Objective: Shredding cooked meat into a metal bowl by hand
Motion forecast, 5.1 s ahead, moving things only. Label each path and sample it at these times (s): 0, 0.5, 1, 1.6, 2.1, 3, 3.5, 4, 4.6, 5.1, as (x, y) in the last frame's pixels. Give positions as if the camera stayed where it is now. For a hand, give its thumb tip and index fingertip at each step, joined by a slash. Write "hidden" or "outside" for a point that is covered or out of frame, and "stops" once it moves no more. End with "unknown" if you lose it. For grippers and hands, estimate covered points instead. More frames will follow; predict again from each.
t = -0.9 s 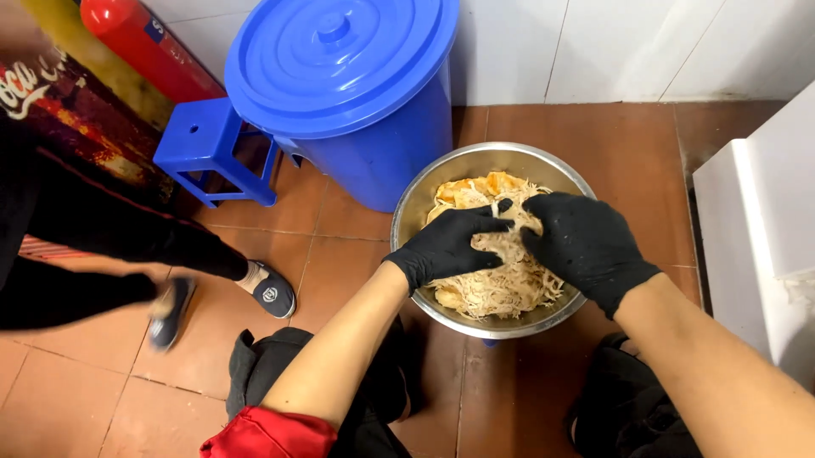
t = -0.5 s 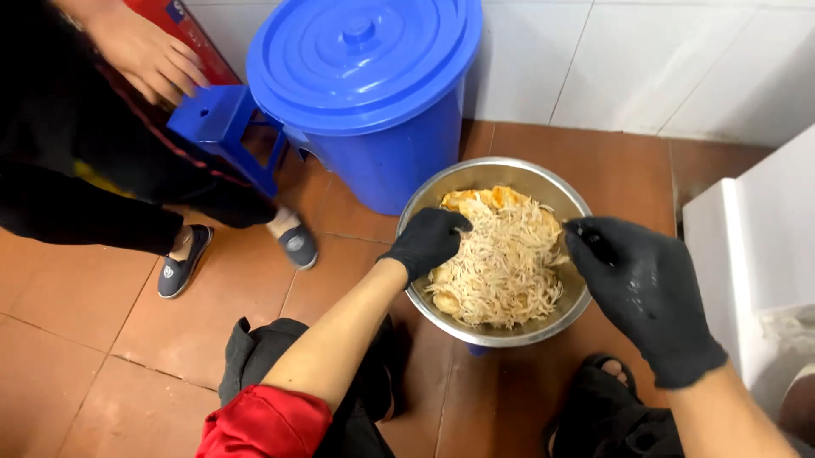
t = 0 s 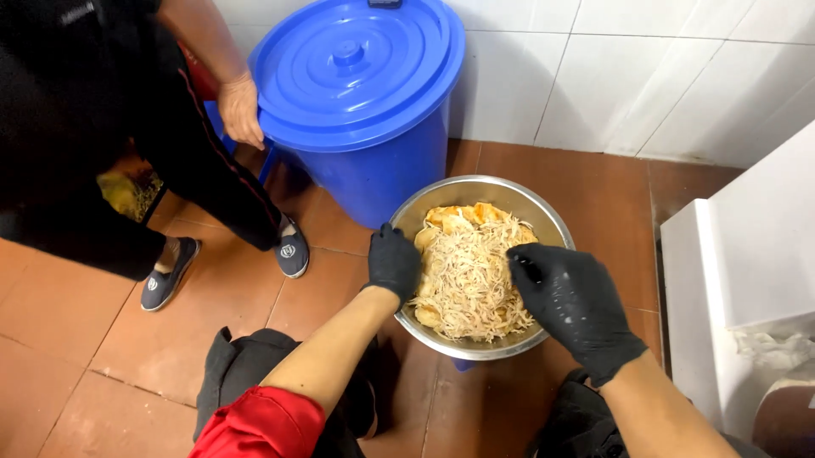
pale piece of cooked chicken: hidden hidden (455, 236) (473, 232) (489, 252) (482, 233) (477, 241) (481, 260) (461, 269) (488, 224)
left hand: (411, 255)/(409, 255) (421, 263)/(415, 242) (451, 235)/(457, 218) (479, 233)/(472, 240) (483, 247)/(488, 247) (480, 237)/(482, 221) (476, 243)/(473, 242) (479, 260)/(479, 262) (426, 200)/(430, 217) (461, 244)/(451, 236)
right hand: (520, 264)/(517, 271) (518, 262)/(530, 285) (502, 244)/(508, 223) (487, 235)/(487, 236) (504, 254)/(493, 247) (516, 209)/(501, 212) (489, 259)/(489, 243) (486, 282)/(504, 293) (452, 275)/(486, 281) (488, 235)/(494, 219)

